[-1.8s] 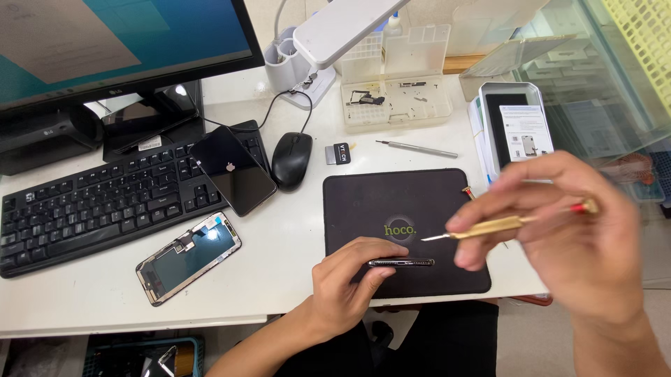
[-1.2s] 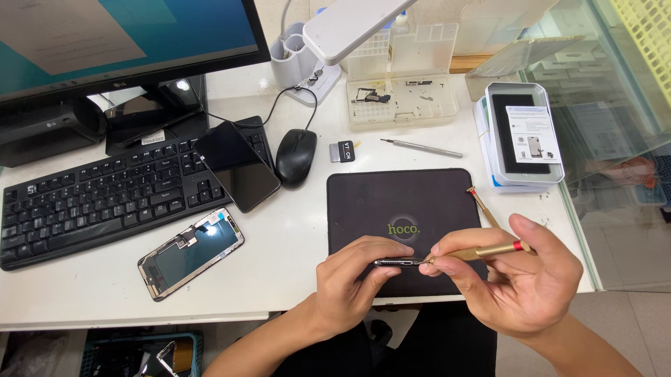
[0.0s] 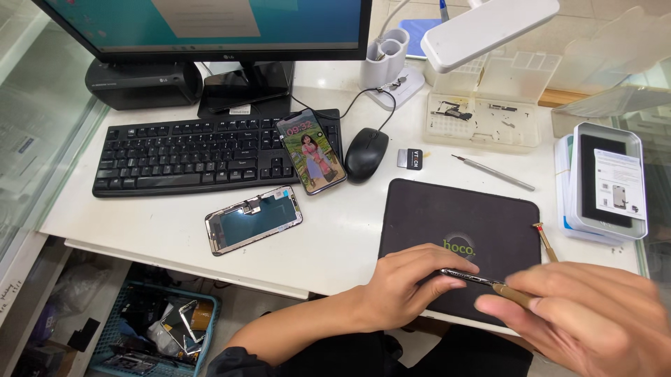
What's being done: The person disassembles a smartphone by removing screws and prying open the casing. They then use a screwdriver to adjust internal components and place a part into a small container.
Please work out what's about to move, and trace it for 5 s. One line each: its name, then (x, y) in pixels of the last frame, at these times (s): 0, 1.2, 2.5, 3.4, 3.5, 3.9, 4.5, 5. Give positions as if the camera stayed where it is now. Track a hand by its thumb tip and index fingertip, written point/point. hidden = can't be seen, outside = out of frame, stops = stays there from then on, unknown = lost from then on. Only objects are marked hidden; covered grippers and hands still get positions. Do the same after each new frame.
black smartphone with metal frame: (469, 278) (469, 272) (470, 262) (466, 263) (472, 264) (472, 264) (477, 268) (465, 274)
gold screwdriver with red cap: (516, 296) hidden (534, 276) (564, 287) (570, 289) (547, 283) outside (534, 312)
left hand: (463, 286)/(469, 267) (466, 275)/(469, 263) (465, 267)/(469, 256) (465, 268)/(470, 254) (466, 268)/(470, 255) (465, 268)/(471, 255) (466, 272)/(473, 259) (465, 279)/(469, 264)
right hand: (493, 309)/(528, 300) (534, 302)/(493, 261) (506, 291)/(500, 259) (539, 307)/(486, 255) (517, 292)/(498, 230) (539, 300)/(489, 218) (600, 291)/(614, 201) (497, 294)/(496, 277)

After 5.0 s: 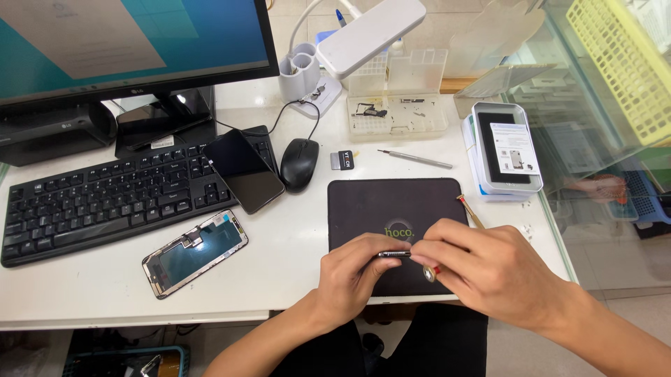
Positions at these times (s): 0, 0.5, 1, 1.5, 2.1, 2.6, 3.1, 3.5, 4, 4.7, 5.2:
black smartphone with metal frame: (397, 254) (406, 256) (404, 260) (394, 256) (395, 257) (423, 254) (418, 258) (416, 258) (416, 260) stops
gold screwdriver with red cap: (432, 271) (431, 105) (430, 108) (395, 159) (415, 156) stops
flat black and silver pry tool: (342, 160) (342, 160) (342, 160) (342, 160) (352, 157) (473, 270) (442, 276) (439, 274) (440, 277) (438, 282) (435, 284)
left hand: (398, 260)/(399, 245) (400, 262)/(400, 245) (398, 265)/(397, 248) (386, 255)/(385, 241) (416, 250)/(374, 233) (436, 252)/(412, 234) (439, 260)/(414, 240) (438, 258)/(413, 242) (443, 258)/(413, 244) (447, 267)/(415, 250) (447, 268)/(416, 250)
right hand: (425, 265)/(419, 250) (418, 116)/(427, 117) (423, 112)/(428, 116) (400, 170)/(394, 159) (353, 163)/(349, 150) (459, 274)/(473, 256) (445, 279)/(439, 268) (444, 278)/(438, 267) (443, 277)/(443, 262) (442, 280)/(446, 266) (438, 279)/(439, 269)

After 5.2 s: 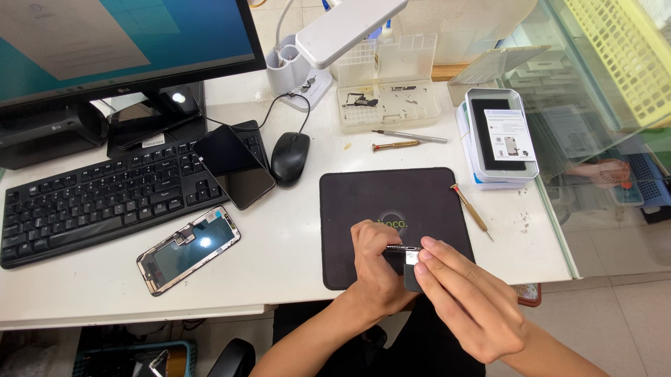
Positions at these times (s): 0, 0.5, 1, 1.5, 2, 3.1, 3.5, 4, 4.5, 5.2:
black smartphone with metal frame: (399, 252) (399, 251) (396, 248) (401, 252) (400, 249) (420, 250) (420, 256) (417, 262) (418, 251) (417, 240)
flat black and silver pry tool: (412, 270) (413, 268) (408, 267) (412, 269) (403, 270) (450, 248) (447, 248) (446, 253) (438, 249) (427, 245)
left hand: (433, 256)/(400, 239) (435, 252)/(399, 236) (433, 250)/(400, 235) (441, 259)/(402, 240) (432, 253)/(407, 238) (434, 249)/(420, 238) (440, 252)/(421, 247) (441, 255)/(418, 255) (429, 254)/(411, 245) (364, 296)/(401, 235)
right hand: (421, 267)/(420, 256) (429, 263)/(426, 249) (418, 262)/(418, 250) (429, 264)/(426, 248) (421, 256)/(414, 248) (433, 260)/(433, 211) (425, 270)/(443, 202) (416, 270)/(440, 212) (399, 258)/(449, 201) (379, 255)/(465, 222)

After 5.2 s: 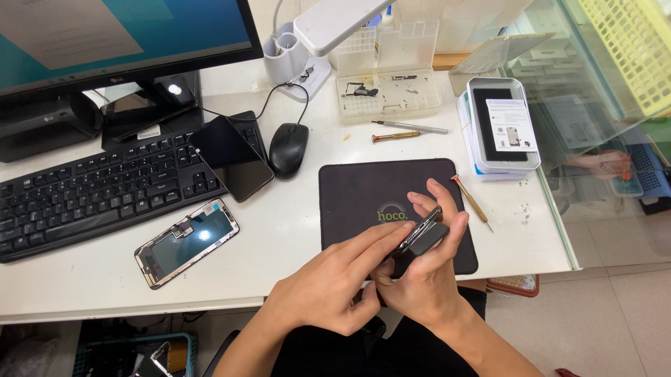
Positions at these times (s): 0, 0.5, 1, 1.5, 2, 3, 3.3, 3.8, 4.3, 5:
flat black and silver pry tool: (428, 239) (425, 238) (419, 237) (480, 205) (429, 226) stops
left hand: (363, 291)/(401, 229) (405, 252)/(405, 226) (401, 237)/(396, 221) (437, 229)/(387, 217) (442, 232)/(395, 234) (440, 233)/(410, 248) (436, 230)/(411, 246) (435, 228)/(402, 241) (424, 222)/(397, 233) (416, 221)/(390, 222)
right hand: (379, 249)/(467, 215) (367, 255)/(391, 217) (421, 241)/(446, 202) (482, 217)/(494, 200) (464, 243)/(481, 196) (446, 247)/(438, 196) (455, 242)/(443, 191) (448, 234)/(426, 192) (448, 225)/(419, 188) (444, 217)/(419, 185)

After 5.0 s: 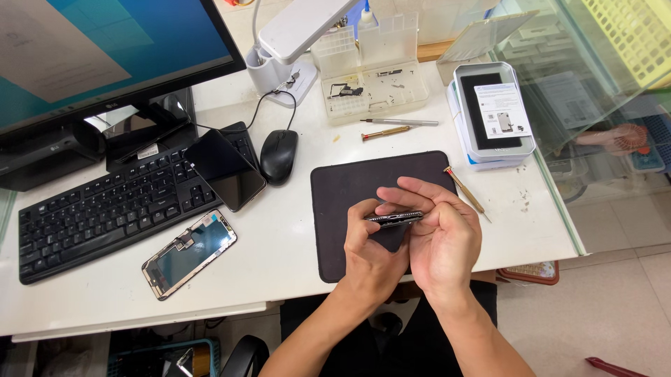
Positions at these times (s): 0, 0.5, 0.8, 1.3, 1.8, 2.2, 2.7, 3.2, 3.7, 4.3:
black smartphone with metal frame: (395, 223) (392, 220) (392, 218) (386, 211) (384, 206) (391, 209) (391, 241) (378, 227) stops
left hand: (406, 218)/(372, 222) (388, 246)/(369, 215) (391, 241)/(370, 216) (415, 218)/(369, 206) (406, 211)/(360, 194) (400, 240)/(369, 177) (380, 282)/(366, 178) (377, 266)/(378, 184) (368, 260)/(376, 185) (377, 262)/(370, 176)
right hand: (430, 213)/(403, 182) (428, 210)/(402, 185) (424, 213)/(399, 188) (415, 214)/(390, 185) (430, 211)/(407, 181) (405, 244)/(394, 172) (403, 281)/(394, 215) (380, 270)/(381, 211) (382, 272)/(383, 213) (378, 272)/(379, 206)

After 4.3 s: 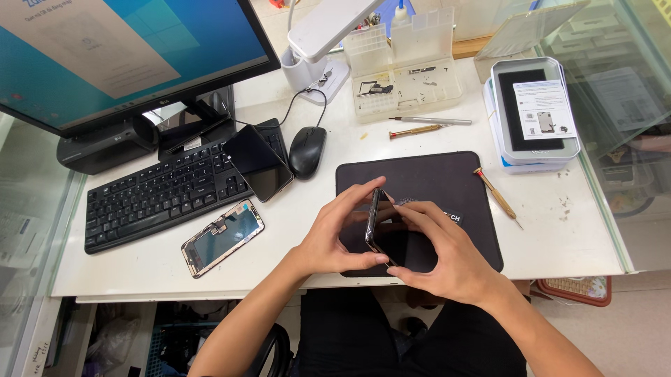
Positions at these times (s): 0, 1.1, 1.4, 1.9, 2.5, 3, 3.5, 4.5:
left hand: (388, 261)/(386, 176) (380, 264)/(391, 190) (381, 264)/(390, 191) (384, 271)/(388, 201) (383, 273)/(391, 210) (378, 269)/(392, 210) (375, 269)/(392, 211) (379, 273)/(390, 207)
right hand: (391, 273)/(396, 206) (393, 268)/(399, 208) (400, 269)/(395, 208) (399, 275)/(396, 210) (404, 276)/(396, 215) (420, 275)/(399, 215) (423, 272)/(396, 215) (411, 275)/(394, 212)

